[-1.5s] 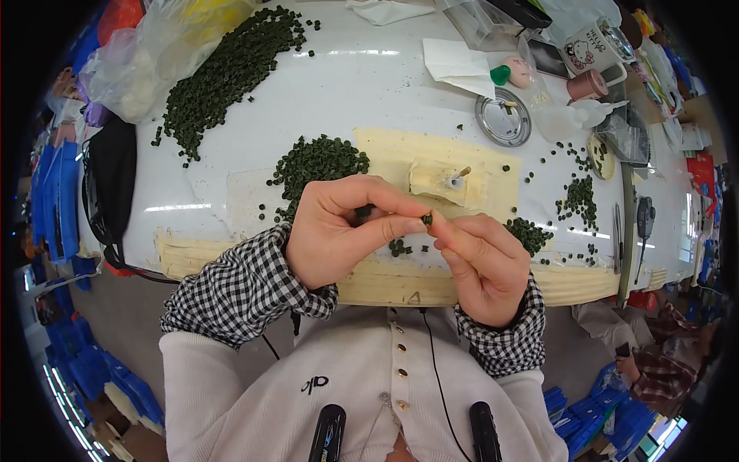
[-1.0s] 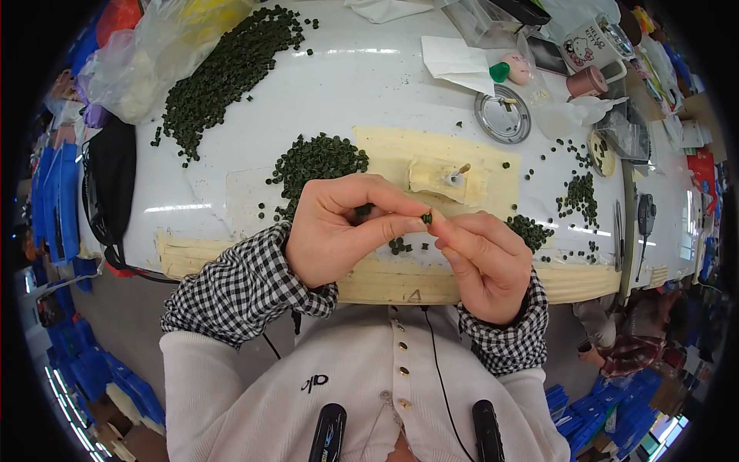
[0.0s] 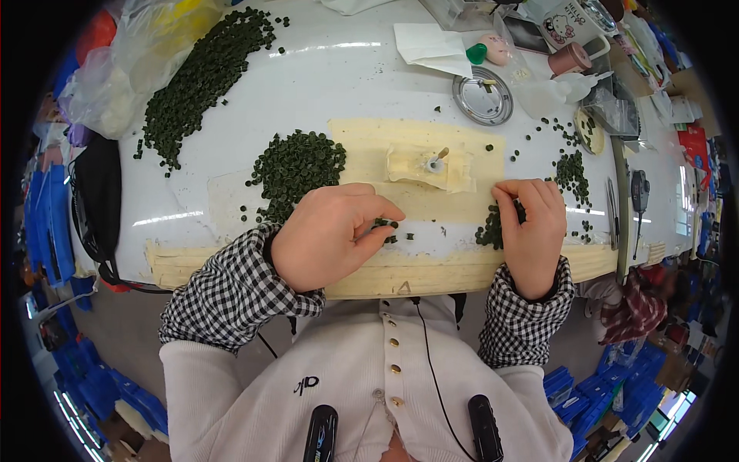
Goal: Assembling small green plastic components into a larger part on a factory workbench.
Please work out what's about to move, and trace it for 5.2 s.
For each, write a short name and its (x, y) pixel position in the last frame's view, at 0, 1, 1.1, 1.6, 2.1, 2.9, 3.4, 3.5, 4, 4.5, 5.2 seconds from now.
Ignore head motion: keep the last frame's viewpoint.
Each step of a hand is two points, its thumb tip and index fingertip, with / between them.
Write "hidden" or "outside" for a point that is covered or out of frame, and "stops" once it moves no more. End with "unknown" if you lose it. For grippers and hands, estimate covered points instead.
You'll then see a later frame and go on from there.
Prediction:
small green plastic part: hidden hidden hidden (452, 223) (439, 224) (416, 218) (410, 218) (413, 221) (413, 210) stops
left hand: (384, 234)/(395, 220) (373, 168)/(400, 198) (381, 168)/(417, 181) (394, 204)/(415, 206) (388, 204)/(410, 203) (395, 209)/(406, 210) (399, 223)/(406, 215) (398, 220)/(404, 212) (390, 220)/(399, 202) (386, 218)/(394, 202) (385, 218)/(393, 202)
right hand: (504, 193)/(510, 191) (479, 216)/(481, 197) (476, 217)/(478, 198) (449, 236)/(448, 213) (442, 241)/(437, 211) (418, 232)/(420, 211) (415, 233)/(416, 214) (415, 235)/(418, 215) (417, 230)/(427, 204) (416, 237)/(415, 210) (418, 231)/(418, 208)

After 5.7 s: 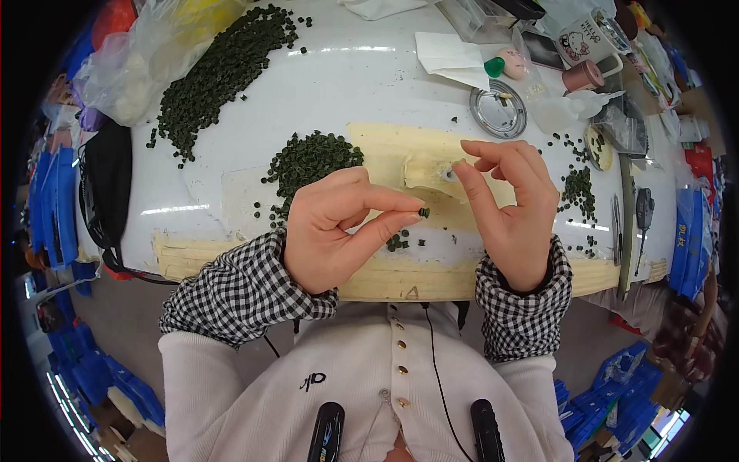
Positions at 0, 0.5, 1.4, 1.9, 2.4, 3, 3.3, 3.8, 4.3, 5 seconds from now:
needle applicator with tan handle: (460, 165) (473, 209) (482, 182) (460, 166) stops
left hand: (400, 222)/(411, 205) (402, 222)/(411, 207) (401, 224)/(411, 205) (389, 212)/(399, 196) (389, 212)/(398, 200) (394, 215)/(401, 198) (392, 215)/(396, 203) (395, 215)/(401, 204) (395, 215)/(406, 197) (396, 218)/(411, 198)
right hand: (467, 170)/(474, 151) (481, 200)/(484, 188) (490, 175)/(497, 173) (460, 213)/(465, 181) (431, 239)/(419, 202) (430, 237)/(423, 204) stops

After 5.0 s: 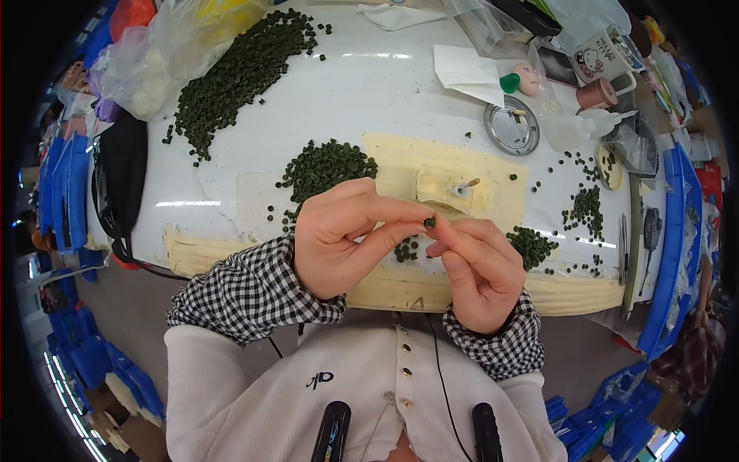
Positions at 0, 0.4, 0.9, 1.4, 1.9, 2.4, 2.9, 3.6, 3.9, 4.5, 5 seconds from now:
small green plastic part: (430, 222) (429, 220) (427, 226) (429, 222) (428, 217) (425, 213) (435, 216) (432, 224) (433, 225) (434, 239) hidden
left hand: (407, 231)/(422, 213) (407, 228)/(417, 210) (401, 232)/(419, 217) (407, 231)/(418, 213) (404, 227)/(417, 207) (401, 229)/(416, 203) (402, 246)/(432, 209) (410, 236)/(426, 216) (410, 236)/(426, 216) (414, 246)/(428, 230) (403, 239)/(398, 232)
right hand: (441, 252)/(435, 219) (441, 253)/(435, 219) (439, 258)/(428, 227) (444, 256)/(433, 224) (440, 253)/(434, 219) (428, 248)/(430, 210) (439, 246)/(434, 210) (437, 246)/(441, 219) (440, 244)/(443, 218) (489, 231)/(498, 214) (514, 239)/(519, 234)

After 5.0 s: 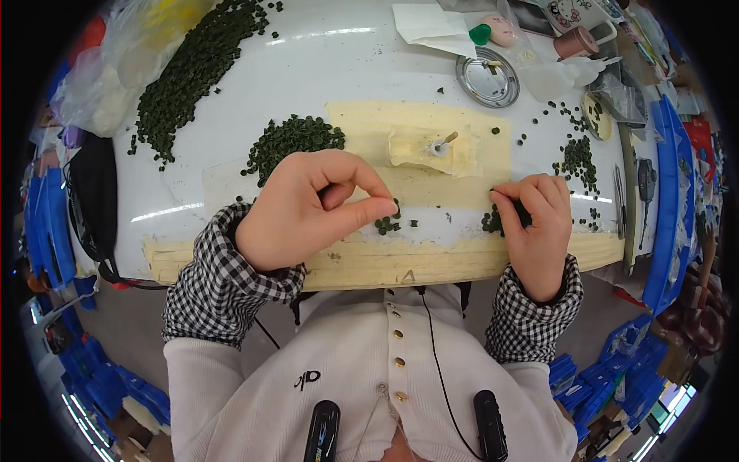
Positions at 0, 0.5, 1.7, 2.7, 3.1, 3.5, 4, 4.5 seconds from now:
small green plastic part: hidden hidden (428, 205) (421, 202) (412, 202) (407, 199) (399, 188) (400, 186)
left hand: (380, 211)/(375, 204) (370, 159)/(397, 175) (389, 209)/(404, 188) (389, 217)/(396, 196) (391, 217)/(399, 200) (382, 218)/(387, 200) (382, 204)/(388, 187) (383, 199)/(386, 182)
right hand: (505, 198)/(509, 192) (494, 199)/(498, 192) (430, 219)/(428, 198) (421, 217)/(425, 200) (415, 216)/(421, 202) (417, 212)/(422, 195) (415, 216)/(410, 186) (413, 220)/(409, 186)

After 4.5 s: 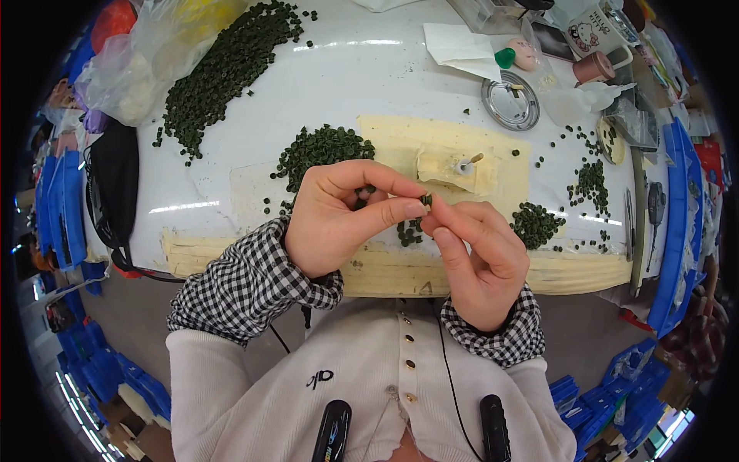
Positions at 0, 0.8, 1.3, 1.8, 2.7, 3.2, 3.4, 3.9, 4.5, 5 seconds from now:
needle applicator with tan handle: (475, 159) (475, 159) (474, 161) (468, 200) (479, 162) (473, 157) stops
right hand: (436, 233)/(436, 201) (456, 223)/(458, 191) (485, 170)/(491, 157) (490, 192)/(480, 181) (491, 162)/(502, 159) (452, 232)/(439, 189) (453, 228)/(433, 190) (453, 231)/(433, 196) (450, 232)/(431, 198) (446, 236)/(432, 202)

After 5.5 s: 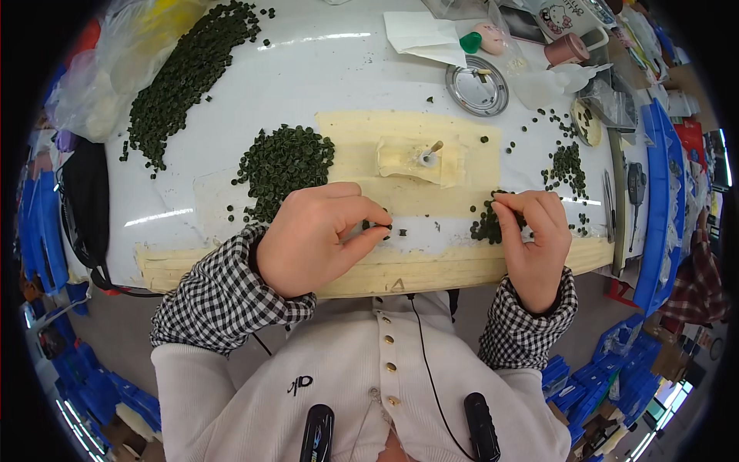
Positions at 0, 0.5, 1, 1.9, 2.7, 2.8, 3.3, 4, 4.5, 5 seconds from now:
small green plastic part: hidden hidden (454, 208) (415, 204) (395, 190) (395, 191) stops
left hand: (374, 235)/(385, 220) (367, 196)/(391, 200) (376, 194)/(405, 201) (375, 212)/(384, 196) (377, 205)/(377, 193) (378, 204)/(372, 194) (368, 213)/(371, 201) (374, 207)/(375, 191) stops
right hand: (503, 208)/(506, 197) (474, 218)/(480, 211) (460, 218)/(467, 214) (419, 215)/(413, 195) (410, 219)/(402, 191) (411, 222)/(400, 191) (426, 214)/(402, 194) (408, 231)/(400, 198) stops

